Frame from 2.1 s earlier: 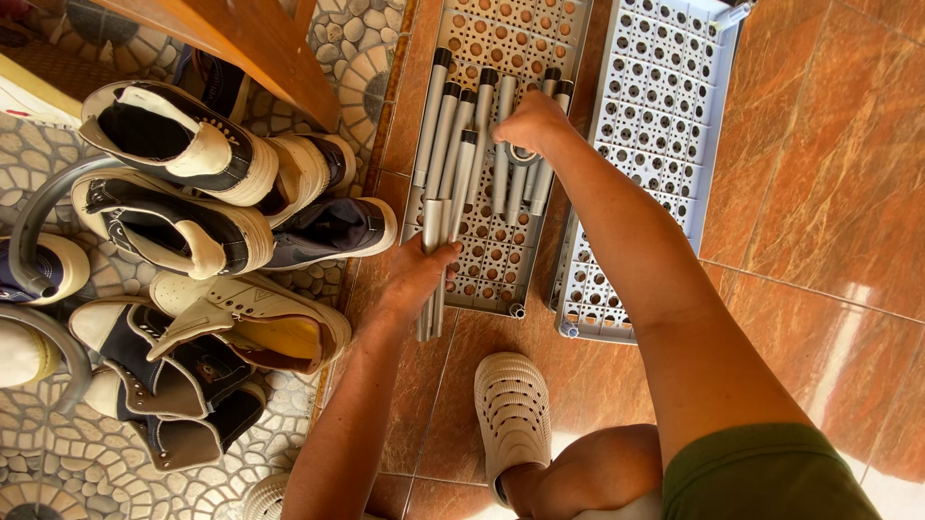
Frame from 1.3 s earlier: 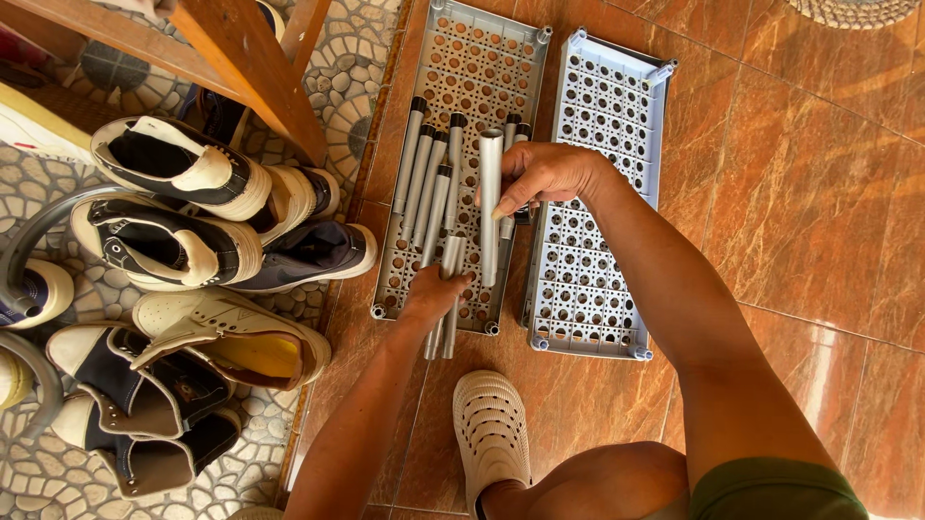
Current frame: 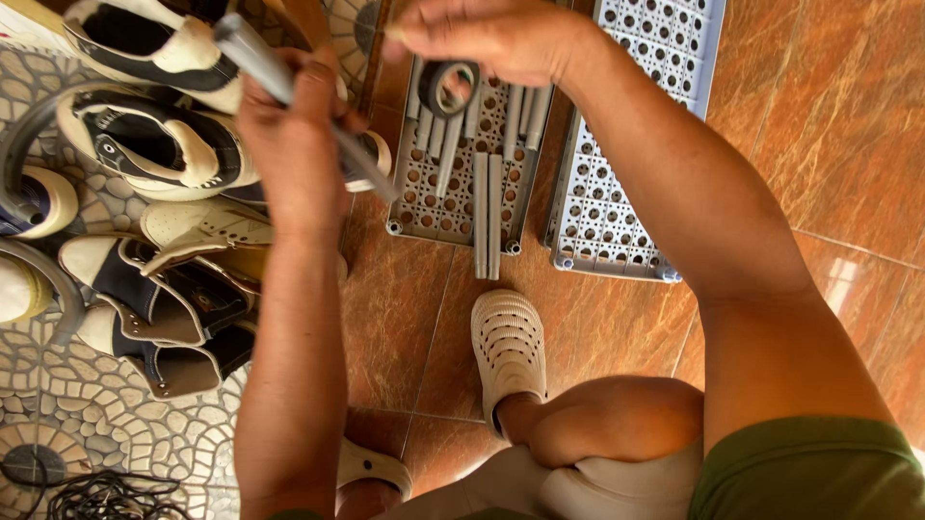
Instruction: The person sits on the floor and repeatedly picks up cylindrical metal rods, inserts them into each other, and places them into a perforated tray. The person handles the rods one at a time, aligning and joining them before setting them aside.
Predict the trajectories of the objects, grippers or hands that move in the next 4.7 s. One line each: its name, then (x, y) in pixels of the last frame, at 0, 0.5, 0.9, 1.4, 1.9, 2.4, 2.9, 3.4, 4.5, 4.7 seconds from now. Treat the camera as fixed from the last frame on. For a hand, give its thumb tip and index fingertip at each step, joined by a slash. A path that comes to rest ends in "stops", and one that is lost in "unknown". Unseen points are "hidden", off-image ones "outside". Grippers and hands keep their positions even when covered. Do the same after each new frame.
gray metal rod: (309, 108) (304, 135) (293, 133) (282, 129) (154, 128) (7, 210) (79, 202) (81, 172) (82, 164) (85, 161)
black tape roll: (449, 87) (365, 38) (335, 36) (333, 40) (273, 34) (121, 102) (111, 120) (121, 104) (136, 115) (139, 114)
left hand: (326, 55)/(326, 77) (316, 73)/(322, 42) (314, 63)/(333, 45) (308, 61)/(324, 43) (201, 57)/(222, 21) (68, 165)/(55, 134) (103, 179)/(85, 155) (110, 148)/(121, 170) (125, 152)/(139, 174) (128, 155)/(138, 170)
right hand: (407, 49)/(396, 61) outside (318, 9)/outside (332, 24)/outside (295, 28)/outside (194, 98)/(140, 76) (141, 138)/(114, 121) (151, 128)/(121, 115) (170, 136)/(152, 132) (179, 137)/(157, 134)

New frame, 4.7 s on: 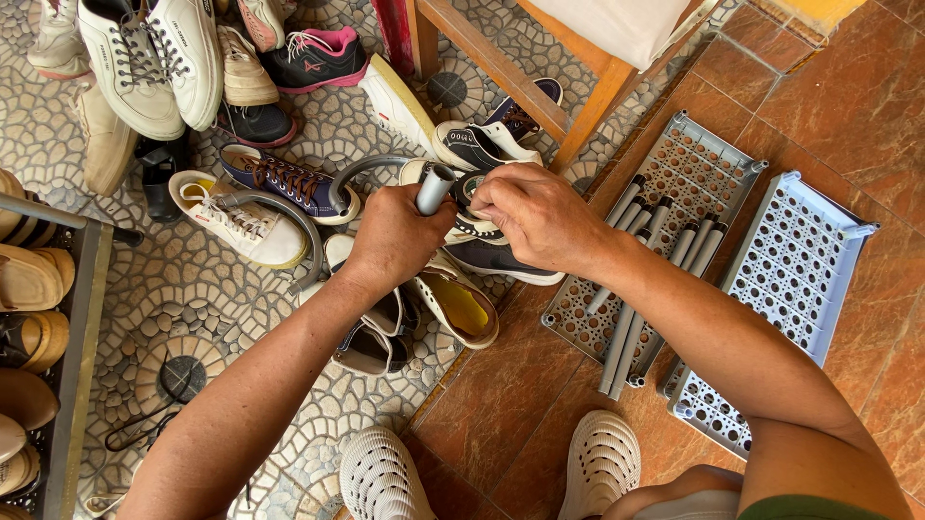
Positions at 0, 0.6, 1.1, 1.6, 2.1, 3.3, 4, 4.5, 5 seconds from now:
gray metal rod: (426, 202) (415, 203) (409, 232) (402, 231) (401, 229) (385, 252) (382, 267) (385, 261) (389, 256)
black tape roll: (476, 195) (477, 198) (486, 200) (490, 215) (487, 215) (469, 243) (470, 246) (468, 248) (478, 250)
left hand: (451, 209)/(440, 218) (448, 200)/(445, 180) (447, 227)/(454, 194) (444, 239)/(452, 210) (448, 238)/(444, 213) (440, 245)/(438, 252) (441, 255)/(431, 251) stops
right hand: (489, 213)/(485, 208) (489, 208)/(487, 201) (486, 213)/(486, 205) (486, 221)/(479, 212) (480, 222)/(475, 206) (462, 246)/(453, 245) (461, 251)/(454, 244) (458, 257)/(451, 246) (464, 258)/(461, 252)

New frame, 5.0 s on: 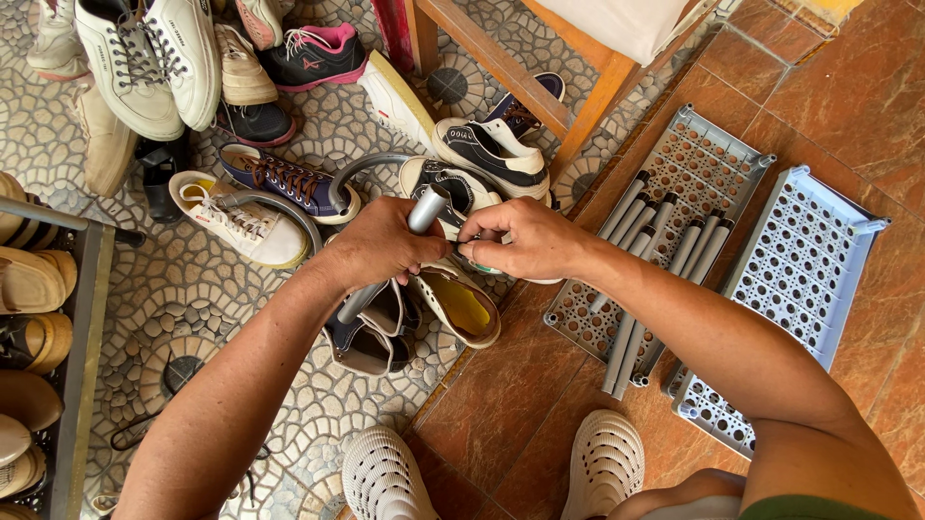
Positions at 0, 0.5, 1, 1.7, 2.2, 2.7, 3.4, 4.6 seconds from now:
gray metal rod: (392, 254) (410, 251) (423, 242) (428, 241) (427, 243) (425, 244) (404, 241) (410, 244)
black tape roll: (481, 248) (497, 222) (498, 222) (501, 220) (498, 222) (495, 222) (502, 207) (502, 192)
left hand: (449, 252)/(437, 250) (442, 216)/(441, 202) (458, 218)/(461, 200) (443, 199)/(452, 195) (458, 203)/(459, 207) (464, 202)/(452, 208) (419, 188)/(430, 205) (402, 175)/(427, 203)
right hand: (467, 256)/(464, 251) (487, 222)/(479, 212) (483, 218)/(476, 211) (482, 215)/(476, 210) (481, 217)/(474, 213) (475, 218)/(468, 213) (461, 214)/(482, 204) (466, 195)/(503, 193)

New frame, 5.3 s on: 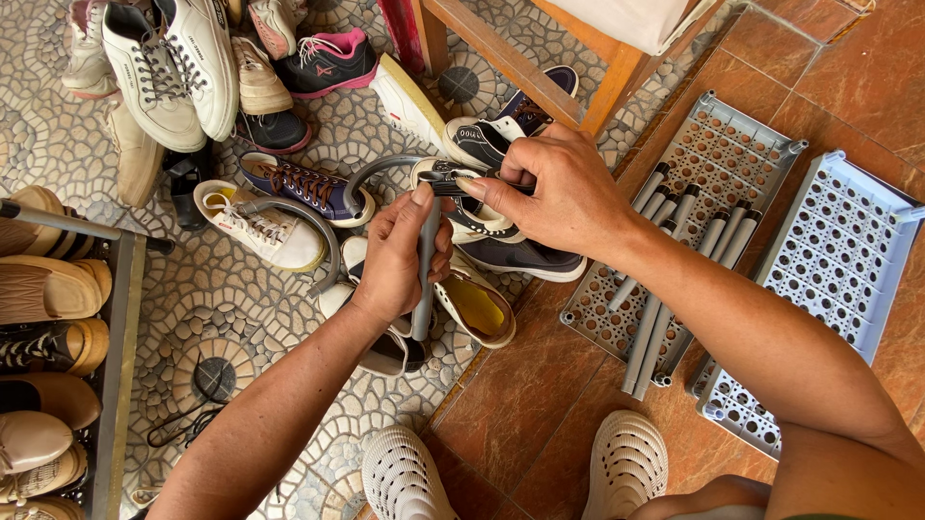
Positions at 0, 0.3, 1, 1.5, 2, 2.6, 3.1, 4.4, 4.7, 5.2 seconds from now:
gray metal rod: (426, 254) (424, 252) (424, 232) (423, 236) (421, 244) (426, 248) (425, 234) (426, 232) (433, 229) (435, 241)
left hand: (424, 192)/(448, 210) (457, 215)/(437, 206) (452, 201)/(446, 192) (446, 200)/(448, 213) (436, 191)/(444, 222) (462, 224)/(442, 219) (458, 213)/(454, 206) (458, 215)/(450, 201) (458, 215)/(449, 215) (474, 237)/(454, 220)
right hand: (471, 197)/(510, 193) (471, 200)/(510, 199) (479, 198)/(508, 211) (479, 203)/(504, 213) (476, 207)/(507, 219) (475, 212)/(505, 210) (478, 213)/(507, 209) (485, 221)/(494, 206) stops

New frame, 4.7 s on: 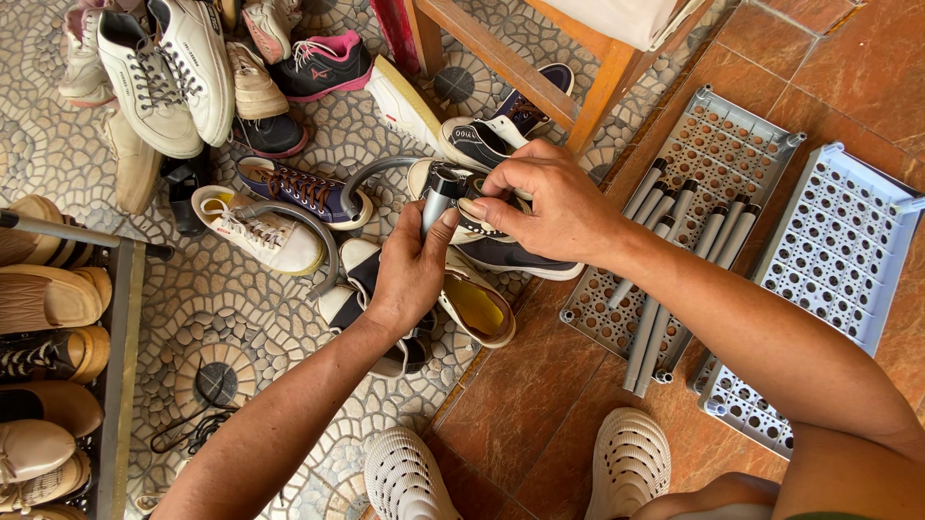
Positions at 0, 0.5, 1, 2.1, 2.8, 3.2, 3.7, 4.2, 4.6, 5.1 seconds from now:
gray metal rod: (429, 231) (431, 243) (430, 243) (431, 240) (438, 252) (436, 259) (431, 265) (430, 262) (430, 264) (435, 248)
left hand: (454, 216)/(446, 216) (470, 238)/(450, 221) (460, 232)/(450, 233) (460, 223)/(457, 211) (437, 206)/(456, 235) (439, 208)/(457, 240) (455, 219)/(458, 243) (459, 229)/(457, 239) (469, 243)/(446, 233) (461, 231)/(465, 221)

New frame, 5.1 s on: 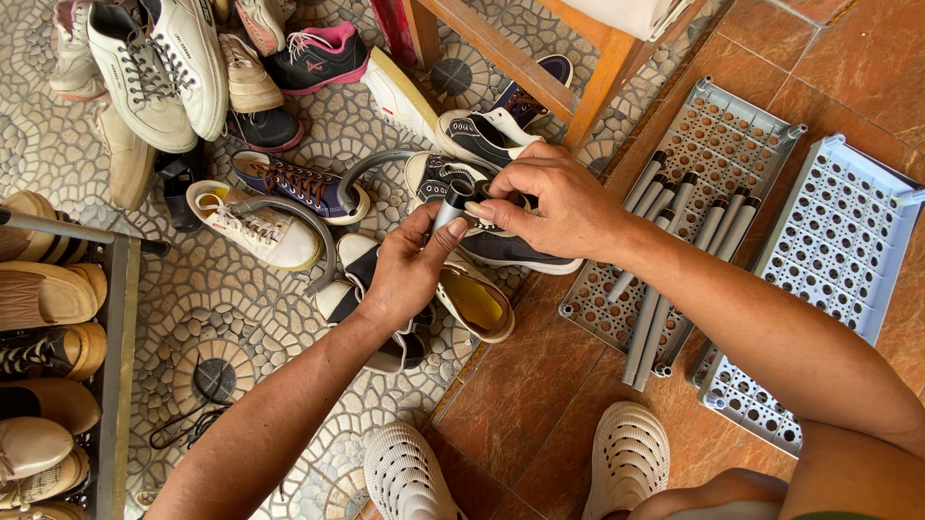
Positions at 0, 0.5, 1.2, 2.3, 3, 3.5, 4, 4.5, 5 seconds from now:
gray metal rod: (435, 243) (432, 249) (426, 270) (431, 253) (424, 251) (430, 254) (422, 260) (420, 260) (429, 250)
black tape roll: (513, 201) (510, 210) (510, 211) (513, 215) (507, 219) (502, 221) (504, 222) (498, 216) (494, 212)
left hand: (461, 226)/(465, 216) (471, 240)/(451, 224) (459, 239)/(458, 246) (465, 235)/(466, 241) (457, 218)/(450, 255) (472, 244)/(463, 254) (442, 218)/(441, 249) (441, 218)/(452, 242) (465, 245)/(453, 232)
right hand: (484, 219)/(498, 207) (480, 230)/(492, 210) (489, 231)/(489, 208) (489, 234)/(492, 215) (485, 238)/(488, 221) (485, 238)/(487, 223) (487, 240)/(490, 225) (485, 240)/(492, 225) (479, 239)/(486, 212)

